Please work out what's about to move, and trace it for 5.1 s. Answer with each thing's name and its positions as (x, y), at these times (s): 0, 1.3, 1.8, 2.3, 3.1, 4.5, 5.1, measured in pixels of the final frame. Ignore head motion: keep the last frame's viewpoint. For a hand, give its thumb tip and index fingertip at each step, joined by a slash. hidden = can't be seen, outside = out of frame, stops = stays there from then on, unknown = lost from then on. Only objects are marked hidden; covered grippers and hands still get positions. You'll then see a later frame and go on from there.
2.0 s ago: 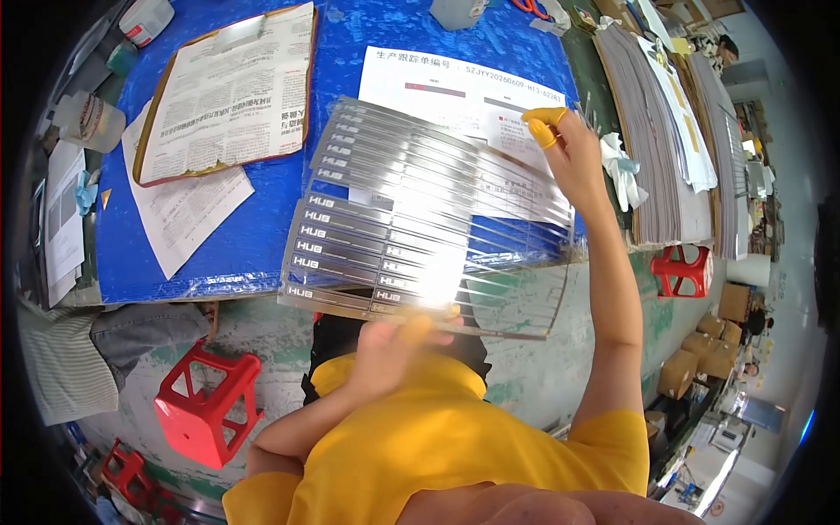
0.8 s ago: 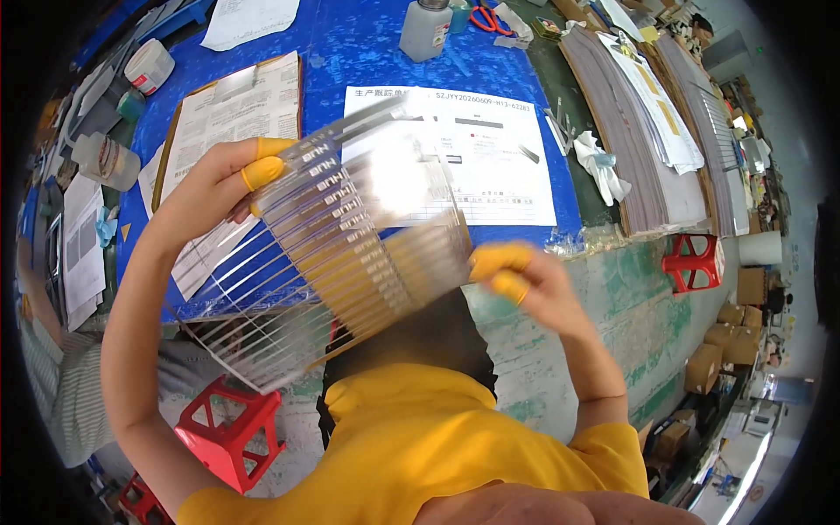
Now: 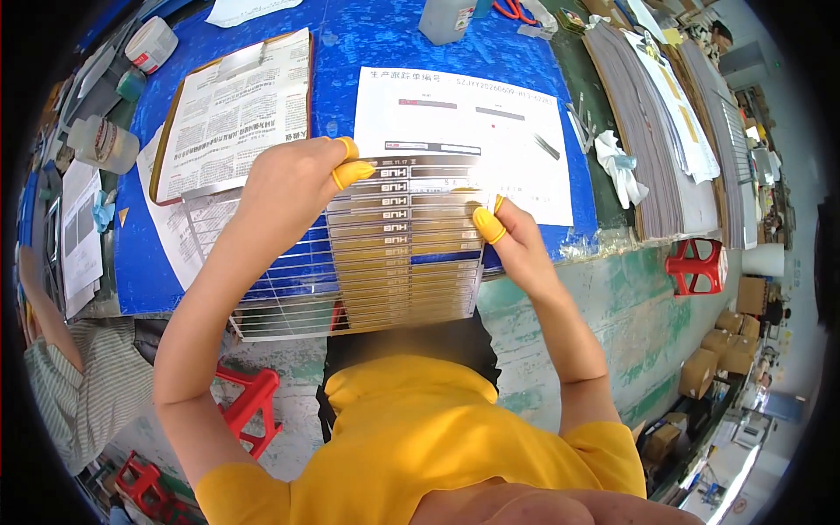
left hand: (355, 174)/(341, 162) (397, 176)/(395, 160) (398, 175)/(394, 166) (396, 171)/(397, 154) (392, 163)/(394, 144) (386, 163)/(387, 143) (381, 162)/(386, 139)
right hand: (478, 212)/(465, 195) (480, 172)/(477, 152) (463, 189)/(469, 180) (477, 164)/(476, 157) (469, 159)/(460, 157) (462, 157)/(452, 155) (509, 122)/(459, 149)

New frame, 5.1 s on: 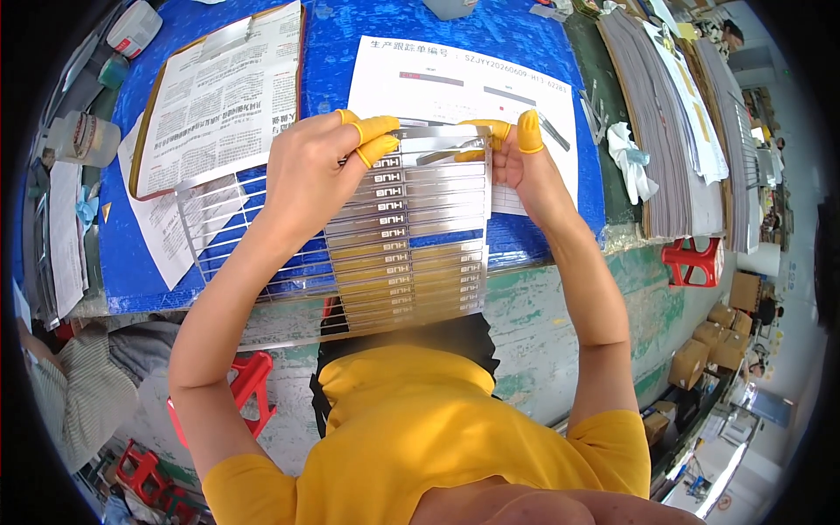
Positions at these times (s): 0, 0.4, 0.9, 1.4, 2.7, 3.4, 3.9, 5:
slotted metal sheet with HUB strips: (336, 236) (331, 235) (325, 250) (327, 252) (328, 246) (329, 243) stops
thin metal strip: (449, 152) (458, 140) (460, 91) (459, 93) (440, 90) stops
left hand: (381, 147)/(388, 122) (376, 148)/(374, 129) (365, 154)/(367, 136) (366, 156)/(367, 138) (378, 151)/(383, 127) (386, 146)/(389, 124) stops
right hand: (525, 109)/(466, 134) (498, 132)/(481, 136) (490, 98)/(488, 88) (498, 101)/(491, 88) (456, 178)/(459, 167) (460, 183)/(469, 167) (469, 161)/(458, 158) (462, 172)/(447, 160)

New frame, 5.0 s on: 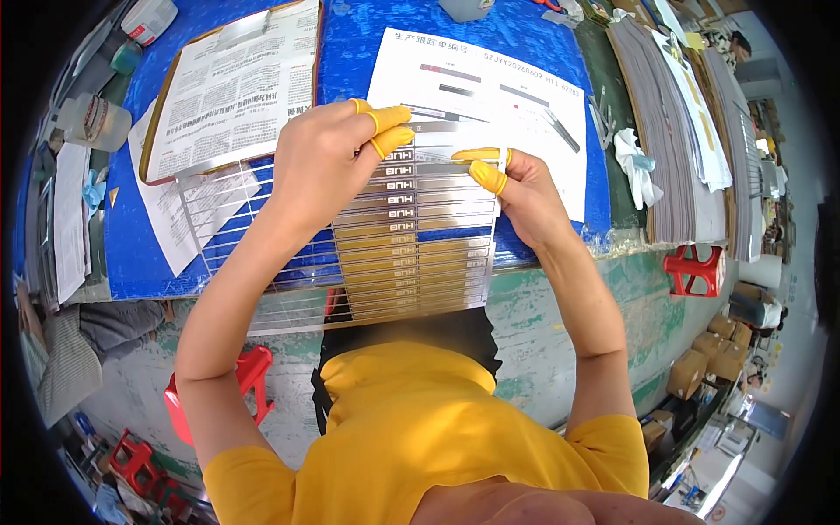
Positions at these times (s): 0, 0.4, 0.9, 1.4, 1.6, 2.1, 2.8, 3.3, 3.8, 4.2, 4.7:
thin metal strip: hidden (452, 161) (453, 164) (505, 97) (456, 106) (435, 112) (502, 87) hidden hidden hidden hidden
left hand: (402, 139)/(403, 117) (399, 138)/(402, 113) (394, 137)/(395, 115) (384, 131)/(392, 107) (396, 132)/(399, 104) (403, 130)/(399, 117) (399, 144)/(398, 128) (401, 132)/(401, 113) stops
right hand: (474, 170)/(460, 158) (472, 169)/(459, 157) (481, 161)/(462, 160) (526, 105)/(516, 96) (478, 109)/(470, 100) (467, 110)/(464, 99) (489, 104)/(494, 91) (477, 173)/(461, 154) (468, 162)/(458, 163) (470, 166)/(457, 161) (466, 164)/(454, 157)

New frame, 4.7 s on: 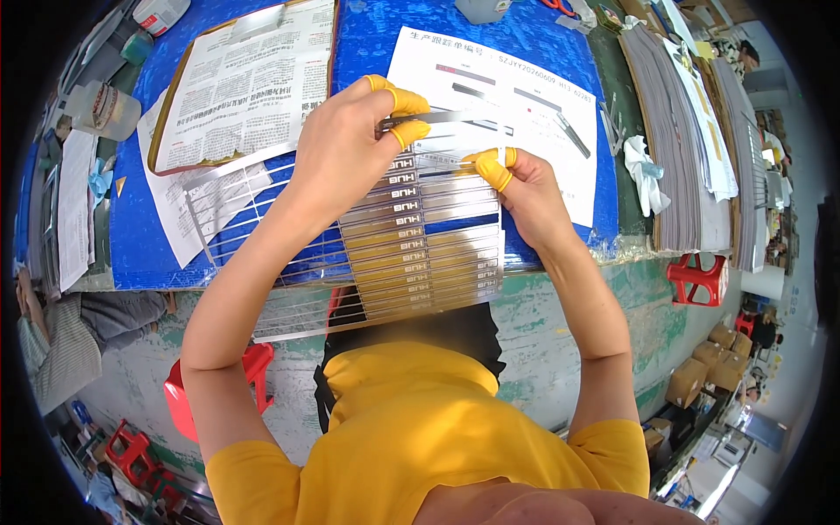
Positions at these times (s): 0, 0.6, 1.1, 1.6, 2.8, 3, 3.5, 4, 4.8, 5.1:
thin metal strip: (453, 167) (455, 173) (483, 123) (487, 94) hidden hidden hidden hidden hidden hidden
thin metal strip: hidden hidden hidden hidden hidden hidden hidden (449, 177) (456, 164) (497, 133)
left hand: (413, 128)/(418, 107) (412, 128)/(416, 105) (415, 120)/(415, 99) (407, 125)/(411, 101) (411, 118)/(410, 94) (407, 116)/(406, 93) (415, 122)/(413, 101) (403, 123)/(409, 100) (401, 120)/(405, 96) (406, 116)/(402, 99)
right hand: (479, 166)/(467, 159) (521, 155)/(487, 152) (514, 132)/(506, 128) (517, 100)/(518, 90) (486, 172)/(469, 156) (487, 162)/(470, 156) (478, 168)/(460, 165) (470, 174)/(457, 168) (488, 172)/(479, 164) (513, 154)/(511, 137)

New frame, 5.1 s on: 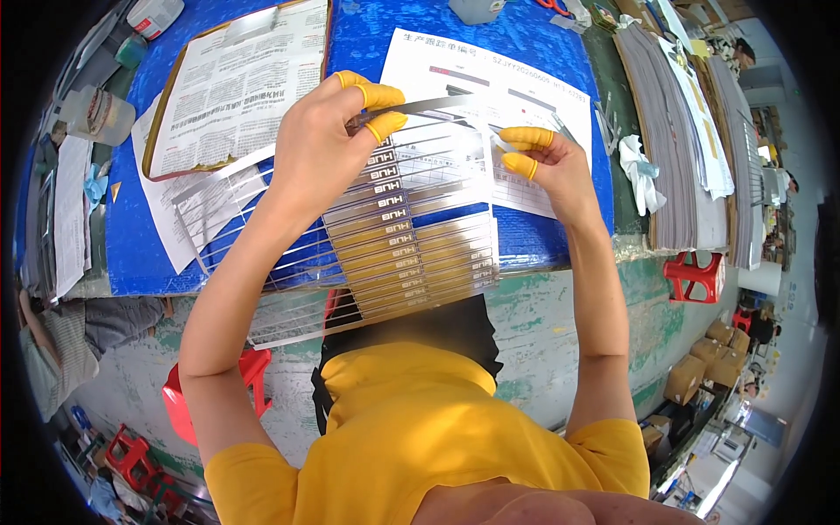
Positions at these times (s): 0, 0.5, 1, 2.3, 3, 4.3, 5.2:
thin metal strip: (491, 134) (473, 91) (466, 93) hidden hidden hidden hidden
thin metal strip: hidden hidden hidden hidden (447, 182) (443, 184) (470, 95)
right hand: (507, 155)/(505, 138) (506, 98)/(505, 84) (503, 107)/(499, 89) (466, 169)/(455, 169) (466, 177)/(455, 170) (465, 178)/(451, 175) (493, 98)/(487, 89)

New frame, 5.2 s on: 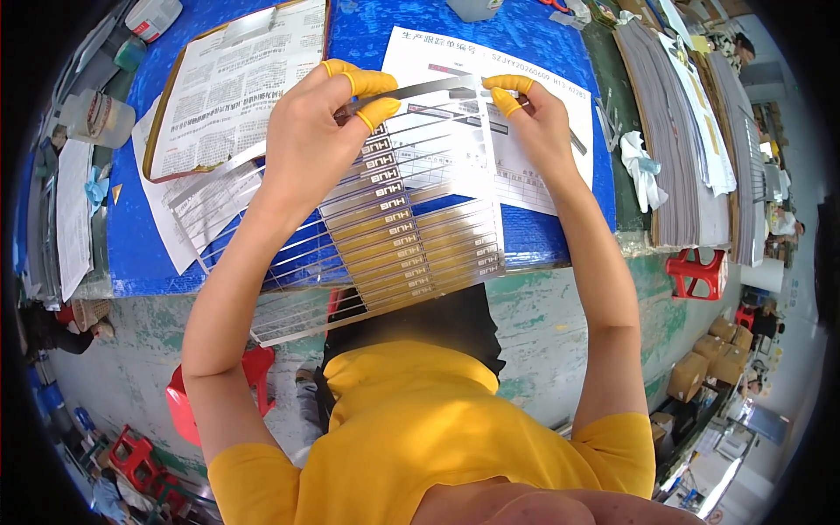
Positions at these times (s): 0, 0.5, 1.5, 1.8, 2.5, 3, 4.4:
slotted metal sheet with HUB strips: (331, 213) (329, 210) (326, 206) (342, 183) (333, 167) (332, 171) (326, 170)
left hand: (392, 107)/(390, 86) (391, 108)/(390, 85) (380, 99)/(380, 73) (423, 337)/(431, 295) (363, 270)/(336, 202) stops
right hand: (494, 94)/(488, 86) (509, 116)/(508, 94) (478, 177)/(459, 160) (506, 164)/(487, 136) (500, 160)/(475, 137) (497, 149)/(477, 145) (497, 143)/(474, 146)

